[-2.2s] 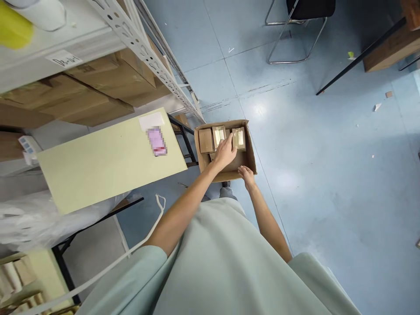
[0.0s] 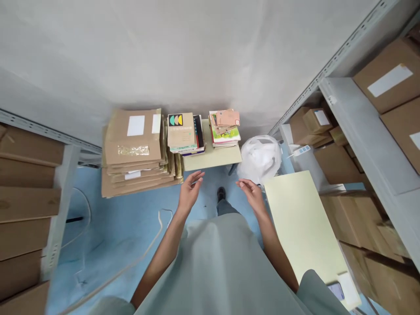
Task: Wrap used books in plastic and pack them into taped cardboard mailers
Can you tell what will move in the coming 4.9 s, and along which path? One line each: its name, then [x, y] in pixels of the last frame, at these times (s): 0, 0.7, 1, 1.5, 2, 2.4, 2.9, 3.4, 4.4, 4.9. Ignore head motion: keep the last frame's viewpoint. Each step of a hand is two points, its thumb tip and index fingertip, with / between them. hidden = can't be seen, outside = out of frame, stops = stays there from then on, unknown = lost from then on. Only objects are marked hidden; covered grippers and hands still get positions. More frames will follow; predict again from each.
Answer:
tan book with colorful semicircles: [180, 129] [180, 129] [178, 130] [183, 134] [233, 150] [323, 205] [365, 256] [353, 238] [324, 204] [313, 202]
left hand: [203, 178]/[201, 172] [172, 141]/[168, 138] [167, 136]/[167, 135] [173, 143]/[174, 139] [221, 157]/[220, 149] [309, 203]/[303, 194] [353, 247]/[342, 231] [343, 242]/[333, 226] [316, 198]/[306, 195] [314, 205]/[302, 196]
right hand: [239, 183]/[238, 182] [201, 136]/[202, 140] [192, 135]/[195, 137] [196, 140]/[197, 142] [243, 162]/[242, 161] [325, 228]/[320, 222] [362, 282]/[351, 270] [354, 251]/[344, 241] [337, 213]/[322, 208] [324, 213]/[315, 204]

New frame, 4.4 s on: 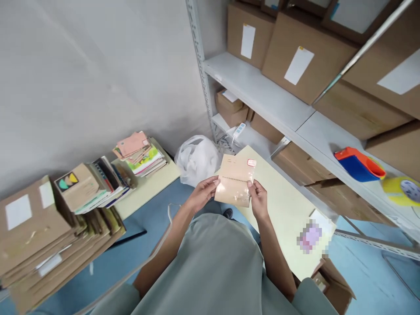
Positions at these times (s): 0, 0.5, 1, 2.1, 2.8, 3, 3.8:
tan book with colorful semicircles: [236, 179] [233, 182] [260, 188] [265, 198] [261, 196] [260, 198] [259, 192]
left hand: [221, 181]/[226, 178] [228, 186]/[227, 180] [262, 196]/[261, 195] [257, 199]/[253, 190] [251, 193]/[249, 178] [249, 188]/[250, 185] [253, 184]/[245, 187]
right hand: [248, 181]/[244, 182] [245, 185]/[246, 179] [271, 191]/[263, 193] [281, 207]/[273, 200] [275, 208]/[274, 197] [281, 208]/[275, 199] [278, 200]/[266, 209]

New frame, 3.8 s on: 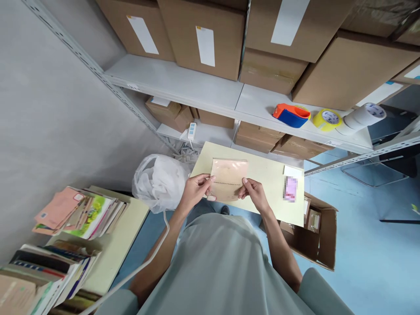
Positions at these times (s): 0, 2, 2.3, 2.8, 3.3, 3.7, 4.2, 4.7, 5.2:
tan book with colorful semicircles: [228, 179] [211, 158] stops
translucent plastic wrapping sheet: hidden hidden [155, 171] [157, 167] [190, 165] [239, 157] [250, 175] [244, 182] [242, 181]
right hand: [245, 178]/[241, 191] [199, 173]/[204, 175] [172, 171]/[178, 168] [170, 163]/[166, 158] [197, 153]/[199, 155] [253, 154]/[253, 156] [277, 186]/[274, 190] [273, 195]/[273, 201] [245, 185]/[249, 176]

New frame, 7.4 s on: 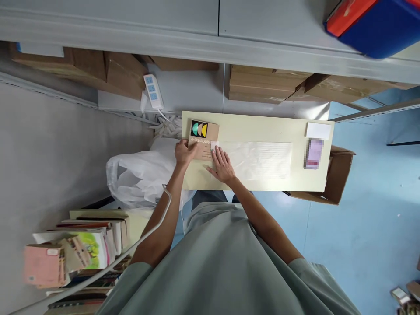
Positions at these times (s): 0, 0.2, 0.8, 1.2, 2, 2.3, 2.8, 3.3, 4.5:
tan book with colorful semicircles: [203, 141] [202, 140] [248, 149] [265, 159] [262, 158] [263, 158] [262, 158] [261, 157] [263, 154]
translucent plastic wrapping sheet: [253, 161] [253, 161] [253, 161] [253, 161] [245, 160] [245, 159] [244, 160] [241, 158] [240, 153]
left hand: [198, 144]/[193, 144] [191, 142]/[187, 142] [242, 152]/[236, 153] [261, 164]/[254, 164] [257, 162]/[251, 162] [259, 162]/[251, 162] [257, 162]/[252, 162] [263, 165]/[253, 161] [279, 171]/[265, 159]
right hand: [207, 167]/[212, 150] [206, 168]/[211, 151] [263, 158]/[256, 154] [279, 166]/[273, 163] [289, 165]/[289, 163] [285, 162]/[285, 164] [275, 165]/[277, 159] [271, 160]/[268, 156] [274, 148]/[267, 144]

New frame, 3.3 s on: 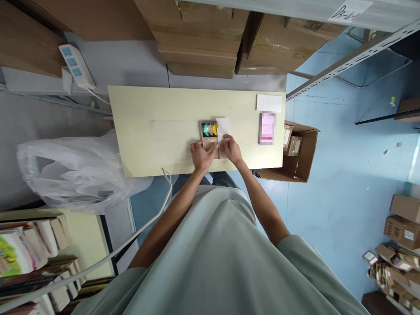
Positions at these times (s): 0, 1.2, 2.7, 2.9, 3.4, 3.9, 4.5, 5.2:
tan book with colorful semicircles: [213, 138] [215, 135] [181, 139] [183, 138] [185, 137] [216, 142] [217, 142] [190, 142]
translucent plastic wrapping sheet: [190, 140] [191, 135] [181, 137] [184, 137] [186, 136] [213, 140] [216, 141] [193, 142]
left hand: [215, 146]/[205, 143] [234, 152]/[218, 140] [177, 154]/[175, 152] [177, 153]/[175, 151] [170, 144]/[171, 132] [205, 153]/[205, 139] [205, 149]/[205, 136] [179, 148]/[179, 142]
right hand: [224, 140]/[222, 137] [225, 127]/[219, 123] [177, 133]/[179, 116] [176, 129]/[181, 119] [199, 141]/[206, 132] [226, 144]/[230, 144] [229, 147]/[233, 145] [183, 158]/[185, 150]

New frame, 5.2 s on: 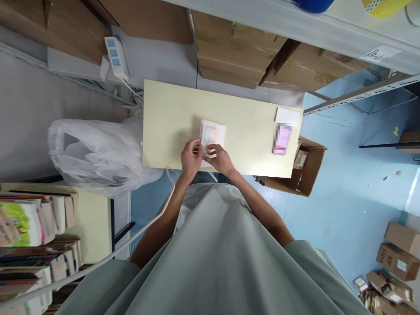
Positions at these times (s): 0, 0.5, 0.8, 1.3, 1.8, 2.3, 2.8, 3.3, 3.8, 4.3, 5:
tan book with colorful semicircles: [213, 142] [208, 142] [205, 142] [172, 119] [168, 117] stops
translucent plastic wrapping sheet: [213, 142] [208, 142] [205, 142] [172, 119] [168, 117] stops
left hand: [201, 146]/[201, 140] [196, 148]/[196, 138] [192, 146]/[192, 136] [159, 124]/[160, 114] [155, 122]/[156, 113] [130, 170]/[130, 161] [87, 274]/[81, 265] outside outside outside outside
right hand: [202, 156]/[205, 148] [221, 150]/[225, 140] [216, 148]/[218, 137] [187, 127]/[188, 114] [184, 123]/[187, 114] [156, 154]/[164, 145] [114, 244]/[121, 227] [91, 307]/[106, 280] outside outside outside

